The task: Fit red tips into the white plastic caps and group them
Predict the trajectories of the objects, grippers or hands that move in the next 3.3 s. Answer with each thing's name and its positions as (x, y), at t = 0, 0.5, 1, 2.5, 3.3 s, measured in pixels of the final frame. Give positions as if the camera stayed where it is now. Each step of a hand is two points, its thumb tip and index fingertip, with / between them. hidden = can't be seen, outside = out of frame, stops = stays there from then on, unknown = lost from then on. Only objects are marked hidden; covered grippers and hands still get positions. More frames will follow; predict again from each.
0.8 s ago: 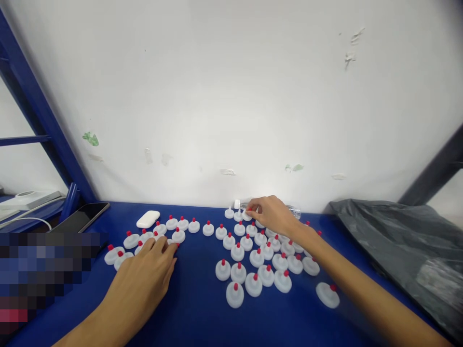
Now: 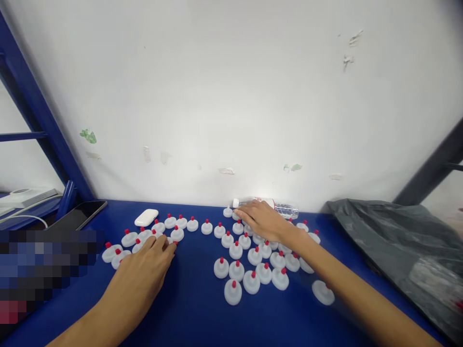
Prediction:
white cap with red tip: (237, 215) (240, 206) (222, 224) (205, 243) (201, 244)
left hand: (156, 255)/(170, 252) (179, 264)/(184, 265) (196, 256)/(200, 254) (192, 247)/(194, 226) (189, 239)/(200, 247)
right hand: (238, 212)/(242, 223) (240, 205)/(241, 210) (225, 231)/(215, 223) (205, 258)/(191, 242) (203, 241)/(202, 239)

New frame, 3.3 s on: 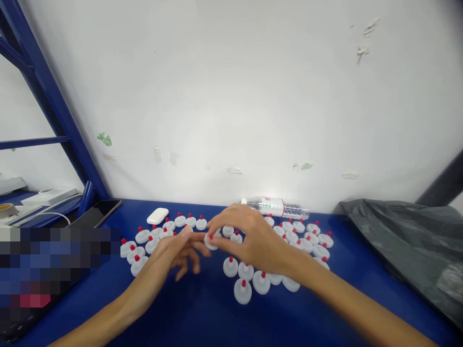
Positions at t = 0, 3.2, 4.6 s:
white cap with red tip: hidden outside (211, 263)
left hand: (199, 236)/(210, 244) outside/(238, 327) (215, 262)/(218, 250)
right hand: (213, 237)/(212, 236) outside (334, 218)/(312, 218)

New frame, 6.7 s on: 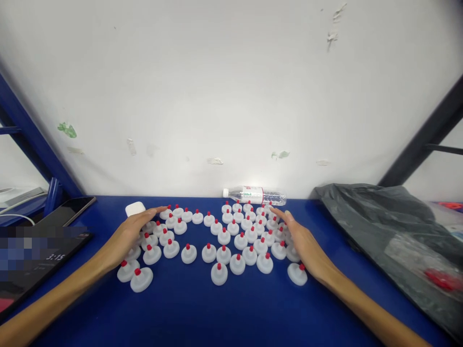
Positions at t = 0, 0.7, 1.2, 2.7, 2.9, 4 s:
white cap with red tip: (297, 274) (287, 289) stops
white cap with red tip: (128, 271) (129, 301) (129, 306) stops
white cap with red tip: (141, 280) (154, 294) stops
white cap with red tip: (265, 263) (261, 274) stops
white cap with red tip: (152, 254) (166, 270) stops
white cap with red tip: (171, 249) (184, 266) stops
white cap with red tip: (133, 253) (145, 274) (148, 271) stops
white plastic cap: hidden hidden hidden (274, 214) (281, 216) (291, 228)
left hand: (155, 207)/(169, 208) (163, 219)/(183, 213) (170, 229)/(186, 215) (174, 231)/(187, 216) (173, 231)/(187, 216) (171, 228)/(186, 216)
right hand: (288, 214)/(272, 208) (277, 221)/(263, 213) (276, 224)/(263, 217) (286, 218)/(274, 206) (283, 217)/(283, 211) (289, 215)/(286, 230)

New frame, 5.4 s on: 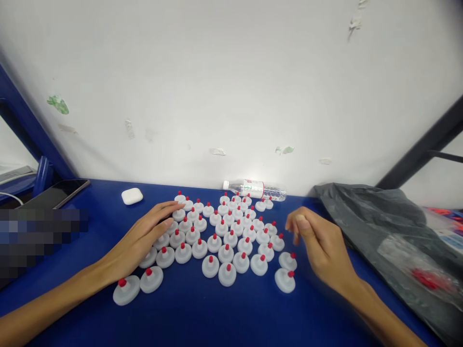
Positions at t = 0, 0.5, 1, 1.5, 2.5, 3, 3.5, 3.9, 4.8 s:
left hand: (173, 217)/(186, 206) (173, 218)/(186, 205) (166, 212)/(182, 202) (162, 207)/(177, 193) (164, 204)/(175, 188) (168, 209)/(184, 195) (163, 204)/(180, 196) (153, 200)/(170, 196) (187, 253)/(195, 228)
right hand: (300, 217)/(295, 235) (302, 232)/(301, 254) (299, 222)/(291, 235) (294, 225)/(287, 235) (288, 234)/(281, 244) (286, 234)/(280, 244) (290, 233)/(281, 241) (297, 233)/(298, 256) (238, 221)/(232, 223)

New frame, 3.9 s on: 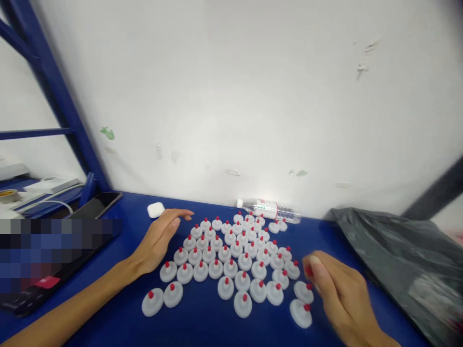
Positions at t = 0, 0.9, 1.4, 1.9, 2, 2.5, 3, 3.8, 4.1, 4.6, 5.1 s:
left hand: (179, 218)/(192, 214) (212, 274)/(218, 251) (233, 266)/(228, 273) (170, 195)/(165, 209) (175, 202)/(171, 212) (183, 220)/(186, 223) (182, 223)/(185, 226) (179, 229)/(182, 232) (184, 226)/(184, 231) (194, 216)/(199, 214) (224, 252)/(233, 243)
right hand: (314, 263)/(315, 287) (258, 250)/(251, 248) (239, 243)/(228, 229) (330, 210)/(309, 208) (311, 207)/(299, 216) (303, 219)/(300, 219) (292, 228)/(296, 231) (291, 221)/(286, 220) (291, 220)/(287, 214) (271, 224)/(270, 210) (229, 263)/(225, 239)

